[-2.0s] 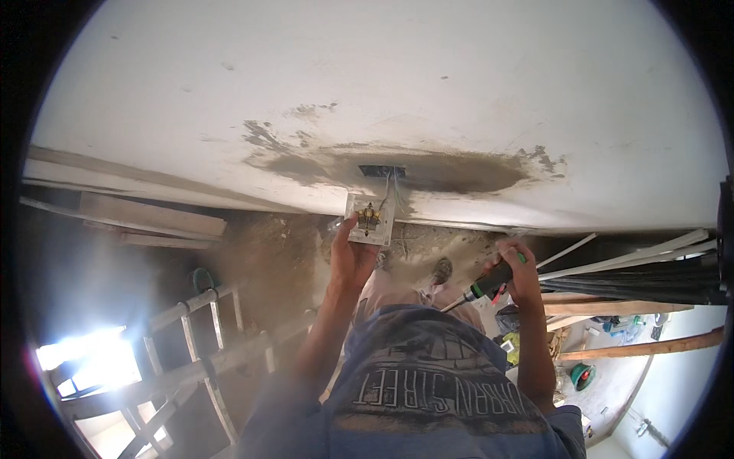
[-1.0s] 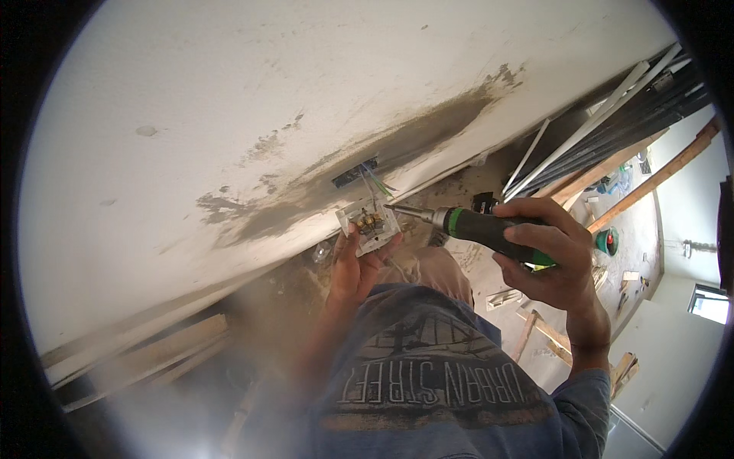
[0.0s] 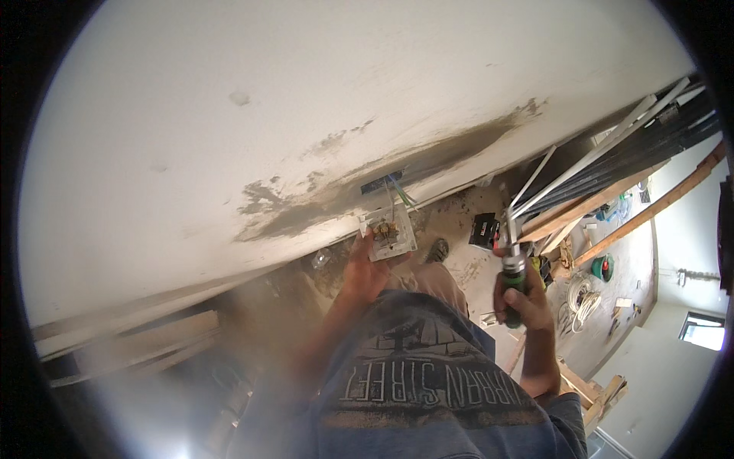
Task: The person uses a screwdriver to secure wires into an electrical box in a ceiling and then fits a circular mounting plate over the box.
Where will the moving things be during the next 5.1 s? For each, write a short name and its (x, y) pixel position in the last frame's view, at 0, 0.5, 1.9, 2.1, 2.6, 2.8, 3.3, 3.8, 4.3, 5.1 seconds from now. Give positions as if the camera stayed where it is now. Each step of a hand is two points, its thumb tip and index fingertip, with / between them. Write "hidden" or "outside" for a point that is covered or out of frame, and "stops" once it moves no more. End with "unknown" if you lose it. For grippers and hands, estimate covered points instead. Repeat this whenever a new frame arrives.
white square electrical socket plate: (388, 233) (378, 236) (435, 360) (448, 367) (452, 368) (459, 362) (502, 343) (423, 302) (377, 240) (378, 236)
black and green screwdriver: (514, 273) (470, 296) (484, 346) (492, 353) (499, 353) (498, 345) (520, 325) (524, 259) (493, 268) (490, 247)
left hand: (364, 229)/(384, 220) (358, 229)/(377, 224) (425, 349)/(426, 338) (438, 360)/(444, 346) (442, 357)/(449, 344) (451, 353)/(455, 338) (500, 330)/(503, 329) (434, 311)/(422, 291) (362, 236)/(381, 224) (364, 232)/(384, 220)
right hand: (508, 296)/(497, 254) (484, 268)/(458, 272) (554, 314)/(550, 311) (555, 320)/(551, 317) (566, 313)/(557, 316) (558, 308)/(550, 311) (563, 285)/(553, 274) (520, 267)/(507, 261) (518, 293)/(506, 259) (516, 278)/(507, 242)

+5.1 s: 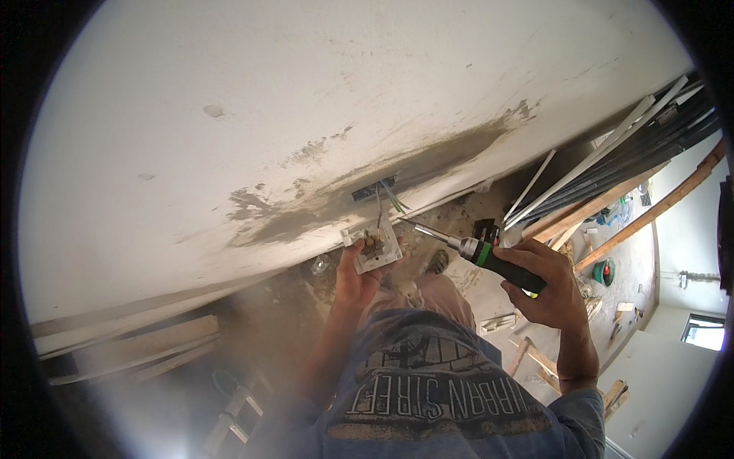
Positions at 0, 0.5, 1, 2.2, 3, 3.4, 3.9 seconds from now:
white square electrical socket plate: (373, 243) (373, 243) (375, 241) (383, 239) (392, 238) stops
black and green screwdriver: (484, 255) (482, 254) (469, 256) (442, 241) (431, 231) stops
left hand: (358, 240)/(378, 228) (356, 240)/(379, 228) (360, 237)/(377, 227) (356, 231)/(383, 220) (384, 226)/(396, 219) stops
right hand: (510, 286)/(501, 250) (509, 285)/(500, 248) (501, 285)/(489, 264) (479, 274)/(452, 238) (455, 249)/(420, 187) (463, 248)/(425, 190) (469, 253)/(424, 200)

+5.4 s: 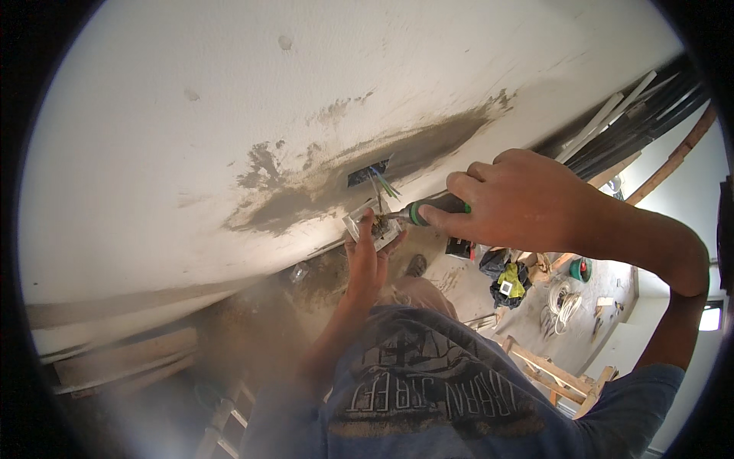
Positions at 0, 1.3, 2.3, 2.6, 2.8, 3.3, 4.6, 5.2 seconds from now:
black and green screwdriver: (427, 210) (417, 211) (454, 231) (452, 231) (449, 230) (422, 223) (430, 214) (436, 209)
left hand: (368, 213)/(375, 210) (348, 222)/(365, 212) (362, 222)/(364, 210) (363, 222)/(366, 210) stops
right hand: (482, 215)/(434, 208) (411, 215)/(412, 197) (488, 252)/(467, 230) (489, 252)/(462, 233) (485, 250)/(460, 225) (454, 259)/(435, 215) (466, 242)/(426, 215) (472, 230)/(451, 196)

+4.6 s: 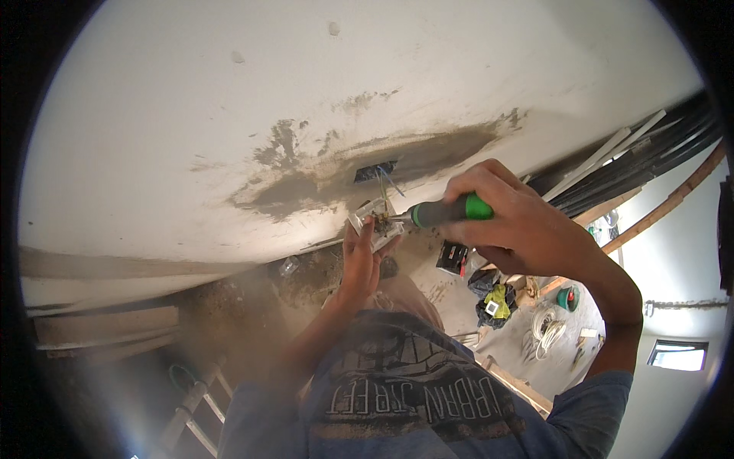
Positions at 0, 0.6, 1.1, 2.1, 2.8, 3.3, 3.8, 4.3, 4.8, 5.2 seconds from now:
black and green screwdriver: (434, 213) (439, 212) (439, 218) (433, 281) (405, 268) (400, 269) (391, 266) stops
bunch of electrical wires: (384, 184) (384, 184) (384, 184) (384, 184) (377, 188) (377, 187) (365, 186) (365, 190) (363, 188) (356, 188)
left hand: (368, 217)/(372, 208) (369, 220)/(371, 209) (371, 218)/(373, 208) (370, 219)/(373, 211) (371, 197)/(366, 196) (368, 199)/(369, 201) (350, 188)/(355, 188) (360, 199)/(357, 202) (362, 198)/(358, 201) (353, 193)/(351, 196)
right hand: (464, 245)/(430, 214) (471, 236)/(455, 201) (467, 250)/(445, 212) (407, 238)/(405, 233) (394, 230)/(388, 232) (394, 230)/(385, 231) (386, 229)/(380, 229) (380, 230)/(372, 230) (381, 226)/(374, 228) (374, 230)/(368, 227)

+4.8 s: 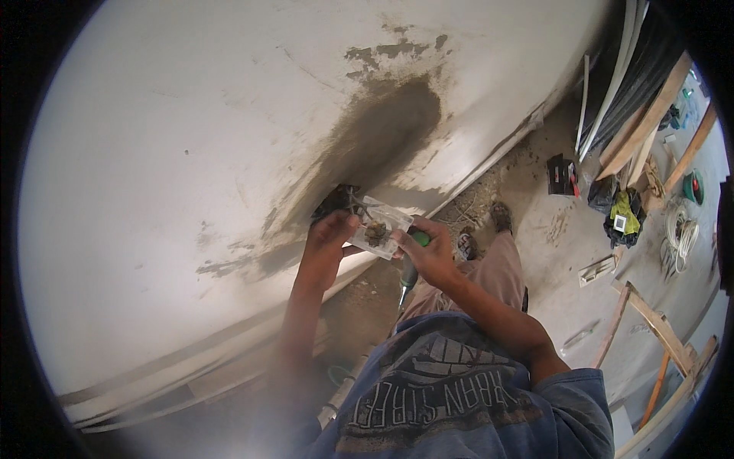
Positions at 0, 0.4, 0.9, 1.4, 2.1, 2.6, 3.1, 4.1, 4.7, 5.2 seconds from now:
black and green screwdriver: (411, 272) (416, 271) (413, 269) (429, 161) (393, 175) hidden hidden hidden hidden (534, 225)
left hand: (354, 219)/(359, 219) (347, 216)/(352, 217) (358, 244)/(355, 232) (377, 239)/(360, 225) (377, 236)/(357, 228) (371, 241)/(357, 231) (369, 237)/(357, 228) (376, 228)/(365, 226) (367, 227)/(360, 228) (372, 233)/(365, 234)
right hand: (393, 233)/(393, 232) (386, 240)/(385, 235) (383, 247)/(387, 246) (385, 206)/(367, 205) (370, 214)/(360, 207) (376, 211)/(362, 208) (377, 209)/(369, 212) (382, 204)/(374, 206) (395, 199)/(362, 193) (525, 209)/(525, 201)

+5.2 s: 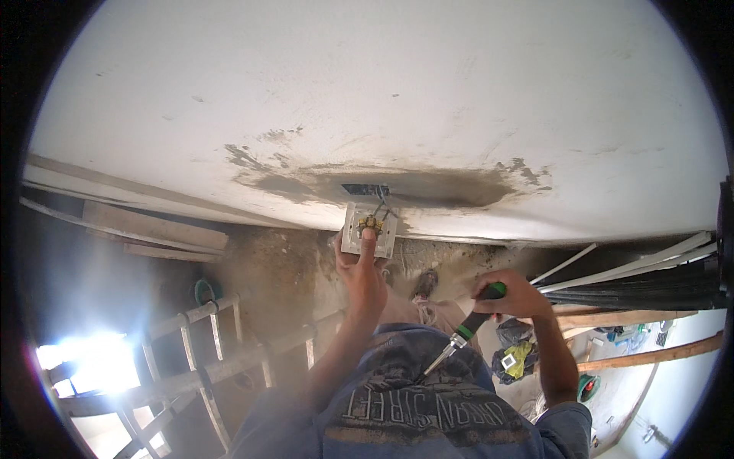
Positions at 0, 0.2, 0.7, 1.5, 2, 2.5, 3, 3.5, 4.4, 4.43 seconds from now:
black and green screwdriver: (473, 321) (514, 291) (432, 227) (393, 229) (381, 230) (362, 207) (365, 194) (381, 219) (368, 215) (366, 210)
left hand: (369, 232)/(355, 223) (369, 232)/(360, 223) (376, 234)/(363, 224) stops
right hand: (477, 307)/(480, 301) (529, 298)/(540, 270) (472, 270)/(454, 240) (434, 288)/(403, 273) (433, 275)/(397, 274) (411, 234)/(377, 224) (420, 234)/(377, 227) (447, 266)/(405, 257) (409, 265)/(364, 212) (396, 266)/(348, 216)

